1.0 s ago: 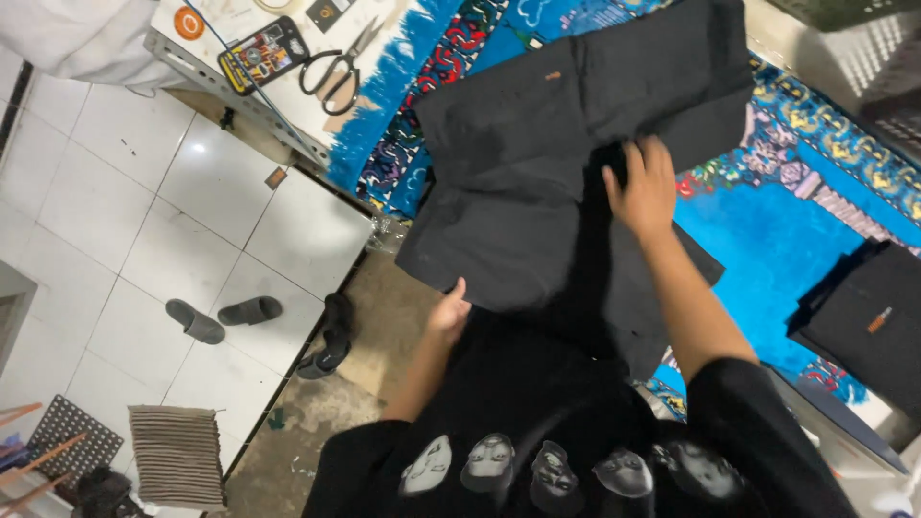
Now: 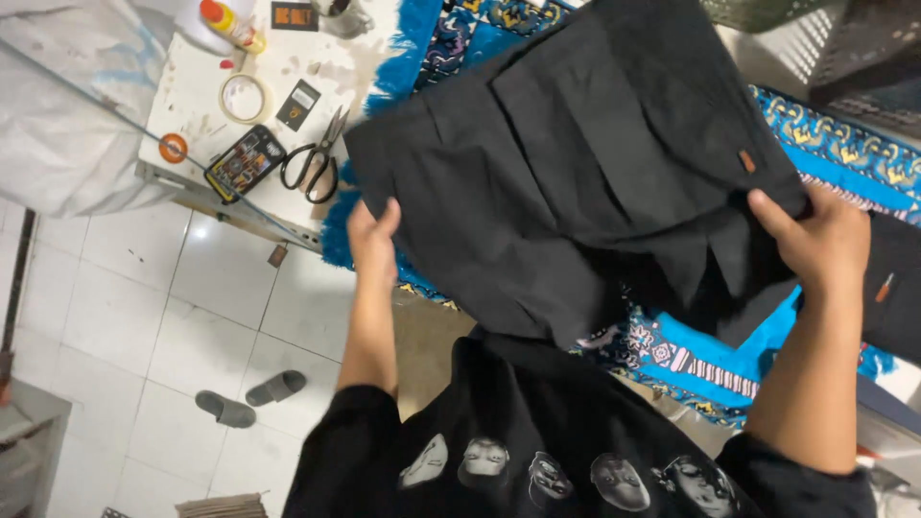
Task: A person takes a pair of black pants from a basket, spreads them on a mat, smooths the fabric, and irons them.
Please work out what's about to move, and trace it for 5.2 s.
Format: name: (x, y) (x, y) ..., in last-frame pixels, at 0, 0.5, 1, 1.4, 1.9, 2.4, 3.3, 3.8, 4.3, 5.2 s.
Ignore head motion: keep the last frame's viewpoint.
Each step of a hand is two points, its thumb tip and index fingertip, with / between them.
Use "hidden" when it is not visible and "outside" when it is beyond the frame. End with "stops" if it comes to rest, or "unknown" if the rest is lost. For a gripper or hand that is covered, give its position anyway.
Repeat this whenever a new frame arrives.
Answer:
black cargo shorts: (576, 180) (607, 230) (682, 238) (683, 217) (667, 225) (676, 224) (676, 213) (648, 188) (648, 169) (652, 190)
left hand: (396, 199)/(388, 180) (573, 44)/(579, 39) unknown
right hand: (752, 198)/(784, 216) (730, 341)/(728, 338) (708, 374)/(692, 374) (673, 351)/(706, 353) (645, 361)/(681, 378) (658, 356)/(710, 368) (791, 208)/(831, 197) (782, 102)/(816, 115) (651, 268)/(687, 248) (618, 325)/(665, 310)

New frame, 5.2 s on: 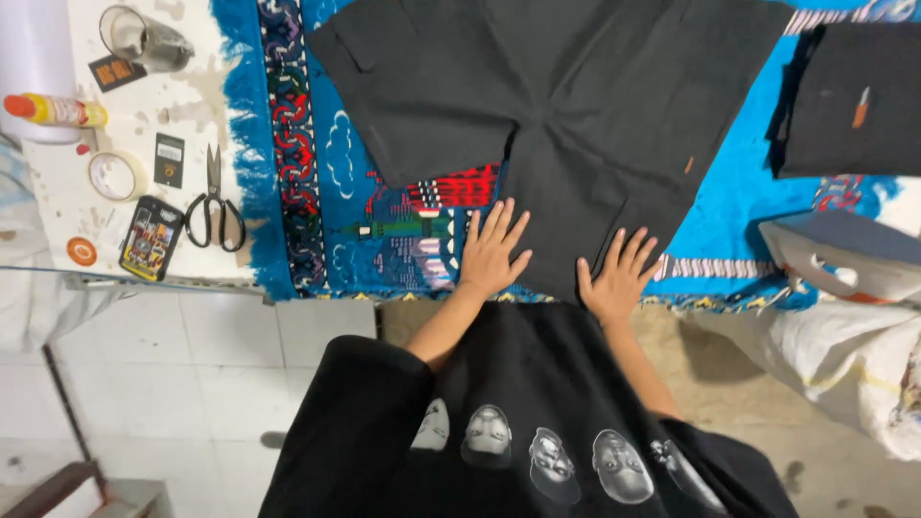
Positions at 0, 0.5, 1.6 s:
left hand: (529, 254)/(528, 215) (558, 200)/(566, 160) (497, 282)/(506, 257)
right hand: (577, 265)/(620, 233) (604, 203)/(632, 174) (599, 288)/(612, 254)

